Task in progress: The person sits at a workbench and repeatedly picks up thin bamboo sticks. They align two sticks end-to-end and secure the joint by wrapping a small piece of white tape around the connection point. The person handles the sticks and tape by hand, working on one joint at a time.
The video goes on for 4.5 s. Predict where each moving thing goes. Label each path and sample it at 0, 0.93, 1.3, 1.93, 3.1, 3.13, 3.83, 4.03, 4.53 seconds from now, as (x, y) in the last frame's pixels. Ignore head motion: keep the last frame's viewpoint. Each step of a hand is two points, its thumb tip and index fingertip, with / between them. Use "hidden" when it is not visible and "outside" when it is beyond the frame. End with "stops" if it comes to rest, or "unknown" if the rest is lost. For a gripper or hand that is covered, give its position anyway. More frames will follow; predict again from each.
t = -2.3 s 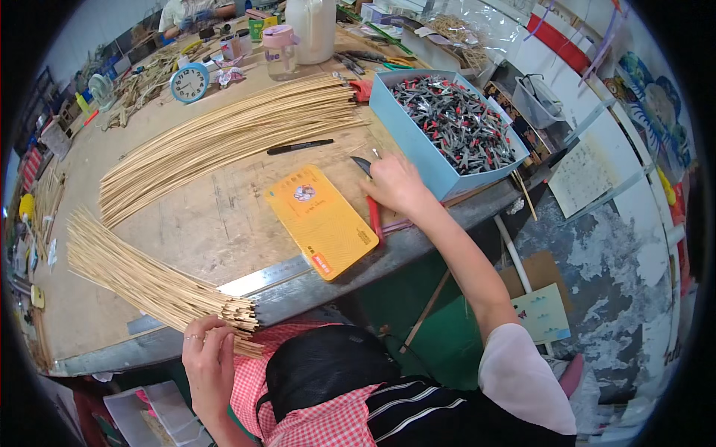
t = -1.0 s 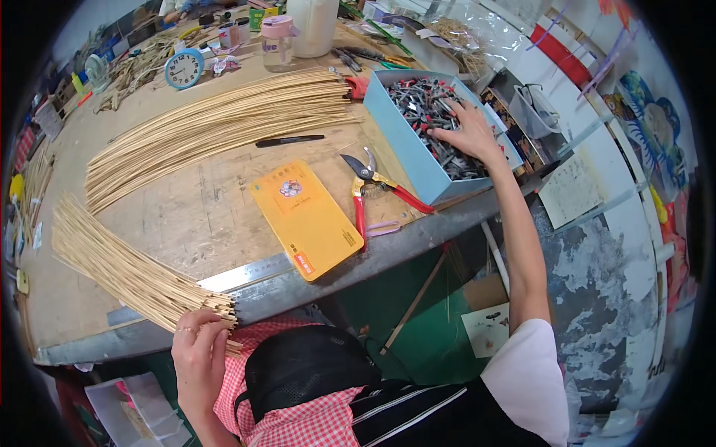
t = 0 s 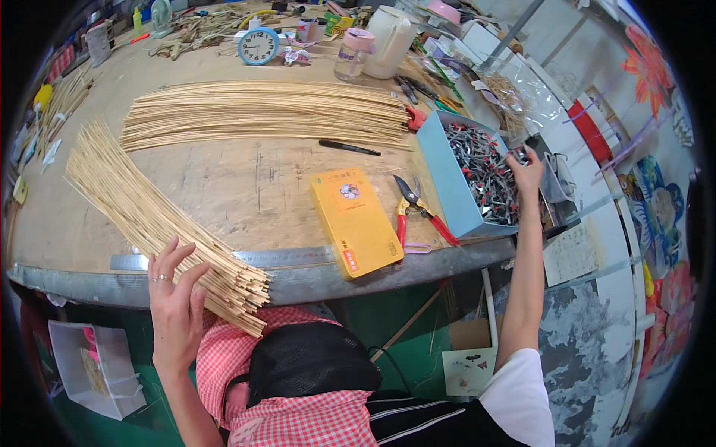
handful of small metal clips: (519, 158) (249, 163) (234, 213) (234, 201) stops
black marker pen: (349, 148) (349, 148) (349, 148) (371, 154) hidden hidden hidden hidden hidden
small bunch of thin bamboo sticks: hidden hidden hidden hidden (312, 91) (310, 92) (305, 118) (305, 117) (312, 107)
left hand: (197, 286)/(203, 270) (185, 314)/(186, 296) (177, 309)/(182, 296) (179, 306)/(179, 293) (169, 301)/(170, 289) (170, 302)/(170, 290) stops
right hand: (508, 155)/(516, 147) (237, 151)/(247, 130) (220, 174)/(221, 164) (381, 148)/(377, 144) (320, 97)/(322, 93) (318, 97)/(320, 93) (317, 124)/(320, 117) (313, 129)/(318, 126) (324, 124)/(330, 120)

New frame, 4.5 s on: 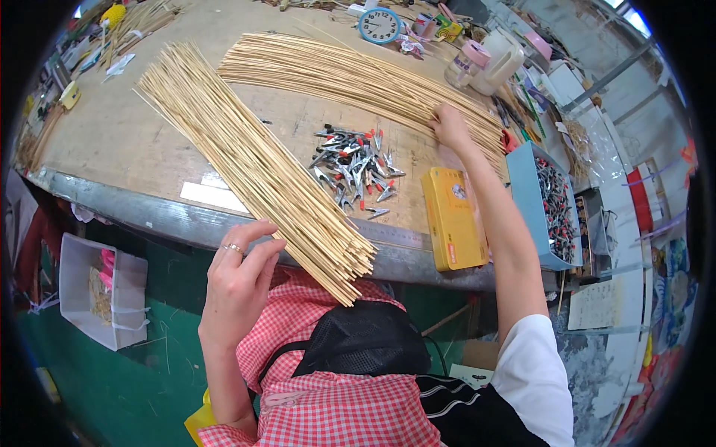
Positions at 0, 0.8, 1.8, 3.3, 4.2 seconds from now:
small bunch of thin bamboo sticks: (423, 101) (462, 94) (245, 247) (243, 259) (224, 258)
left hand: (267, 255)/(278, 242) (265, 251)/(268, 225) (242, 246)/(242, 235) (222, 252)/(222, 241) (212, 252)/(212, 244)
right hand: (430, 120)/(437, 118) (462, 126)/(459, 120) (367, 296)/(358, 267) (344, 305)/(342, 294) (333, 261)/(341, 256)

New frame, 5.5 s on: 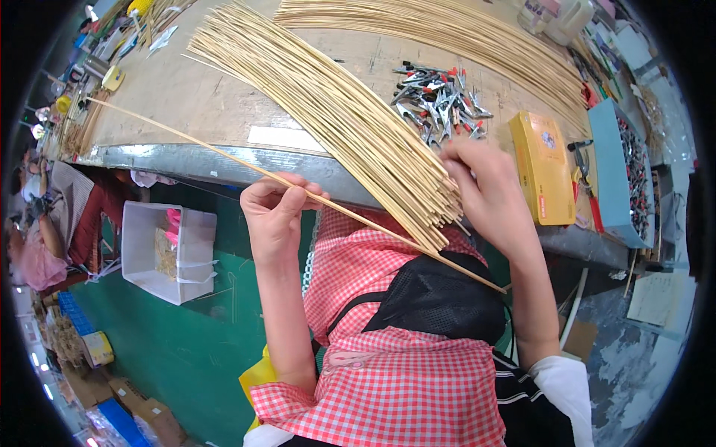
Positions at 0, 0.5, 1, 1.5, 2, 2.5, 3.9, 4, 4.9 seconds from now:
small bunch of thin bamboo sticks: (308, 194) (304, 185) (304, 201) (285, 239) (209, 67) (274, 102) (312, 75) (340, 61) (405, 72)
left hand: (300, 191)/(299, 181) (289, 182)/(292, 170) (286, 194)/(286, 185) (211, 217)/(217, 180) (218, 98)/(205, 69) (289, 133)/(287, 117) (320, 159)/(324, 147) (314, 160)/(317, 145) (328, 169)/(332, 156)
right hand: (453, 165)/(451, 161) (448, 250)/(446, 235) (429, 265)/(429, 249) (353, 263)/(352, 254) (223, 24)/(216, 26) (287, 119)/(282, 106) (282, 58)/(308, 56) (323, 36)/(342, 45) (449, 138)/(463, 136)

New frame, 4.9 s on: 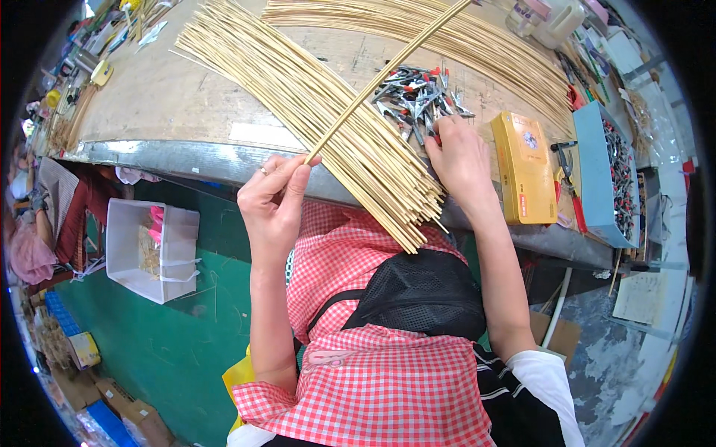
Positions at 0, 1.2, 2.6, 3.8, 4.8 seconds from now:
small bunch of thin bamboo sticks: (386, 72) (478, 94) (482, 153) (441, 207) (407, 149)
metal clip with red tips: (435, 132) (419, 160) (347, 207) hidden hidden
left hand: (307, 167)/(312, 153) (355, 187)/(363, 179) (310, 195)/(315, 177) (372, 233)/(378, 220) (337, 190)/(343, 188)
right hand: (430, 138)/(444, 136) (417, 175)/(406, 150) (461, 159)/(447, 145) (412, 215)/(411, 206) (453, 163)/(455, 153)

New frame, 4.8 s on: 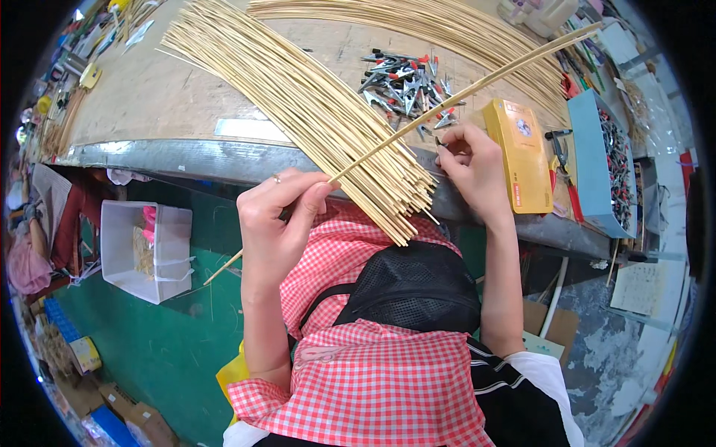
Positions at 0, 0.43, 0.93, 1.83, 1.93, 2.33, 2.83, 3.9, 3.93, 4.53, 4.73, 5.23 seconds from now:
small bunch of thin bamboo sticks: (394, 137) (392, 138) (399, 141) (402, 149) (399, 150) (403, 153) (408, 154) (400, 216) (398, 215) (400, 215) (386, 234) (361, 192)
metal clip with red tips: hidden (188, 291) (246, 271) (250, 266) hidden hidden hidden (250, 271) (249, 272) (234, 277) (247, 276) (223, 264)
metal clip with dark tips: (441, 144) (451, 141) (375, 183) (375, 187) (379, 184) (375, 188) (374, 192) hidden hidden hidden hidden hidden
left hand: (321, 182)/(328, 181) (320, 182)/(326, 178) (333, 183)/(337, 175) (339, 190)/(344, 181) (334, 185)/(348, 177) (345, 192)/(353, 183) (347, 195)/(352, 182) (369, 230)/(375, 209) (369, 228)/(375, 209) (367, 231)/(367, 211) (375, 245)/(382, 231) (352, 202)/(355, 196)
right hand: (444, 152)/(446, 141) (461, 152)/(453, 136) (393, 189)/(378, 174) (391, 196)/(376, 178) (393, 193)/(379, 176) (388, 198)/(376, 177) (386, 200)/(373, 182) (347, 232)/(346, 233) (348, 231)/(345, 231) (423, 207)/(422, 201) (396, 232)/(396, 224) (457, 129)/(450, 111)

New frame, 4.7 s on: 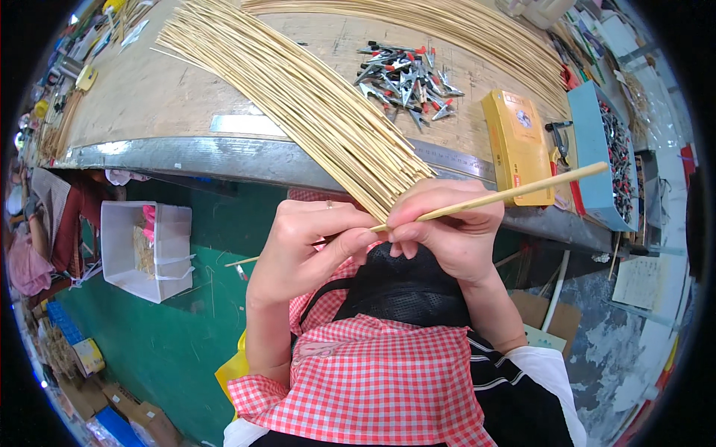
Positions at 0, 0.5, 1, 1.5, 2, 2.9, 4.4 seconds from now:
small bunch of thin bamboo sticks: (383, 228) (357, 184) (348, 181) (344, 185) (356, 205) (392, 142) (114, 100)
metal clip with red tips: (242, 273) (218, 261) (219, 263) (221, 262) (226, 256) (232, 195) (116, 172)
metal clip with dark tips: hidden hidden hidden hidden hidden (507, 159) (123, 69)
metal clip with red tips: (443, 112) (442, 113) (394, 187) (368, 195) (380, 219) (613, 171) (141, 26)
left hand: (372, 239)/(379, 225) (348, 196)/(351, 189) (342, 190)/(345, 183) (341, 193)/(344, 185) (355, 214)/(360, 204) (205, 189)/(201, 177) (125, 199)/(122, 185)
right hand: (392, 225)/(392, 217) (456, 121)/(448, 102) (410, 198)/(397, 181) (386, 202)/(375, 185) (403, 200)/(402, 153) (620, 163)/(613, 150) (499, 49)/(498, 46)

